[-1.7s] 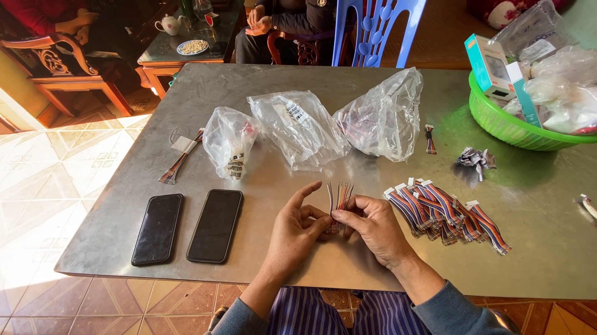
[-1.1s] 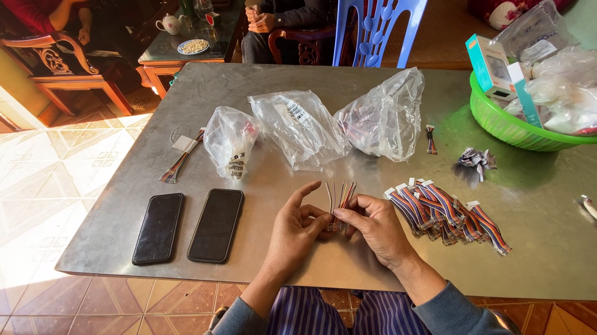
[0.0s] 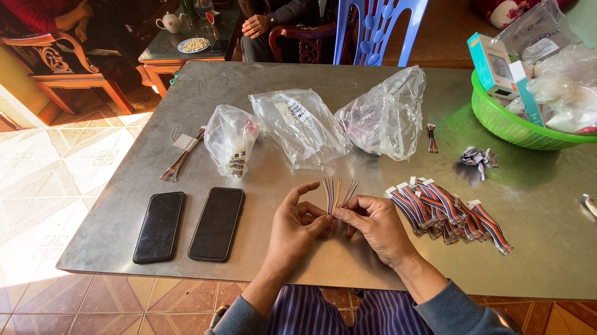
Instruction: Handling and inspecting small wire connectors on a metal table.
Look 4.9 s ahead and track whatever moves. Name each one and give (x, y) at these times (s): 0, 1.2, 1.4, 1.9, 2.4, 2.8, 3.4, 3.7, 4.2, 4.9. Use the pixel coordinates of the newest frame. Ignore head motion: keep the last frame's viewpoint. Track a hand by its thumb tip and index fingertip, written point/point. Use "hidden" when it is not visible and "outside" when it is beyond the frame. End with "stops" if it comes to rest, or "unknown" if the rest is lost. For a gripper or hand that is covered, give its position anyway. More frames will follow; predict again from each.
multicolored ribbon wire bundle: (337, 204) (334, 201) (334, 201) (337, 203) (344, 206) (345, 206) (341, 218) (341, 219) (342, 218) (350, 208)
left hand: (333, 219)/(318, 183) (330, 216)/(317, 182) (330, 216)/(315, 182) (333, 219)/(318, 182) (334, 219)/(327, 185) (335, 220)/(332, 188) (332, 210)/(331, 213) (330, 207)/(328, 212) (331, 207)/(326, 211) (333, 212)/(330, 215)
right hand: (332, 210)/(338, 218) (334, 209)/(337, 216) (333, 210)/(337, 218) (331, 214)/(335, 218) (334, 212)/(333, 216) (336, 211)/(334, 216) (330, 225)/(334, 232) (330, 228)/(334, 233) (325, 230)/(328, 231) (333, 215)/(335, 216)

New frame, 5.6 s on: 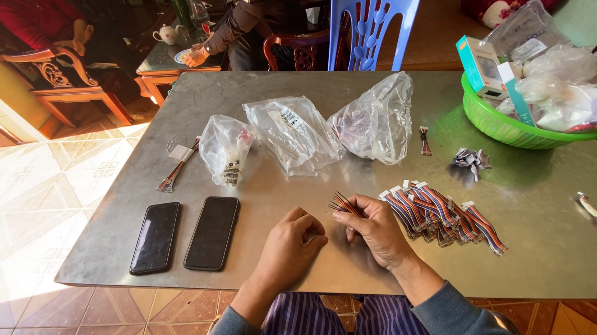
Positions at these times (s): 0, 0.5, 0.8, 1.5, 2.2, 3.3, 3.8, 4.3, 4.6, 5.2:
multicolored ribbon wire bundle: (348, 207) (347, 208) (344, 209) (343, 211) (345, 214) (341, 214) (339, 215) (338, 215) (338, 215) (340, 226)
small white plastic connector: hidden (305, 215) (309, 215) (314, 208) (320, 212) stops
left hand: (324, 239)/(319, 238) (313, 219)/(311, 214) (316, 217)/(316, 216) (316, 212)/(317, 204) (320, 220)/(323, 203) (322, 222)/(324, 204) (322, 222)/(325, 205) (322, 224)/(325, 206) (322, 224)/(325, 206) (316, 223)/(321, 208)
right hand: (335, 214)/(336, 216) (334, 216)/(336, 219) (331, 216)/(332, 219) (334, 218)/(332, 220) (332, 221)/(335, 221) (330, 222)/(333, 223) (329, 222)/(333, 223) (328, 223)/(332, 224) (329, 223)/(332, 223) (331, 219)/(325, 220)

